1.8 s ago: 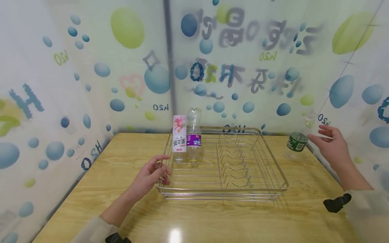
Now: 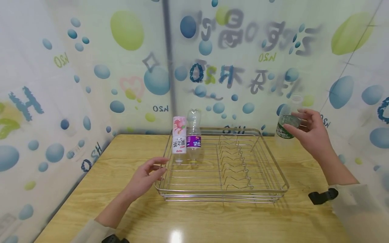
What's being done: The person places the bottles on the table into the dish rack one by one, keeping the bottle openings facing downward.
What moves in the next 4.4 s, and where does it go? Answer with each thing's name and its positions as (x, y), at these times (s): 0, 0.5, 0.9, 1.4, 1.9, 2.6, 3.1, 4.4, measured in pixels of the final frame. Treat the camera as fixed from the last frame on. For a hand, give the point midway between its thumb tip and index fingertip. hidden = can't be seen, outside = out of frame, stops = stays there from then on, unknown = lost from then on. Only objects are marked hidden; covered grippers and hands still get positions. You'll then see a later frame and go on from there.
clear plastic bottle with green label: (288, 126) (271, 125) (259, 133) (242, 149) (233, 158) (224, 150) (223, 150) (214, 137)
left hand: (162, 165) (159, 160) (168, 150) (194, 147) (213, 158) (192, 153) (201, 153) (205, 144)
right hand: (290, 118) (269, 119) (250, 131) (232, 149) (223, 158) (239, 147) (239, 141) (219, 131)

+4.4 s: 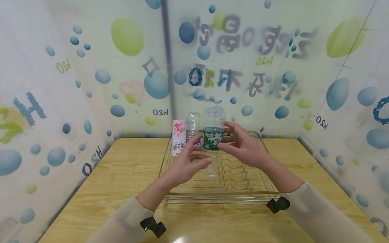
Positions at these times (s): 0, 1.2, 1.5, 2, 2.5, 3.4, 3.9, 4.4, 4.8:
clear plastic bottle with green label: (213, 139) (218, 138) (219, 138) (219, 137) (218, 135) (209, 111) (206, 112) (206, 117) (208, 123)
left hand: (204, 146) (181, 148) (160, 152) (162, 164) (165, 165) stops
right hand: (218, 133) (219, 135) (220, 135) (220, 133) (219, 131) (208, 107) (206, 108) (206, 113) (208, 119)

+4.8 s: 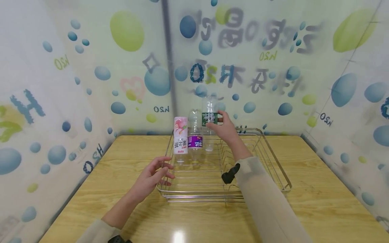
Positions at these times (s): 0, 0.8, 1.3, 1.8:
clear plastic bottle with green label: (210, 121) (209, 131) stops
right hand: (210, 116) (209, 127) stops

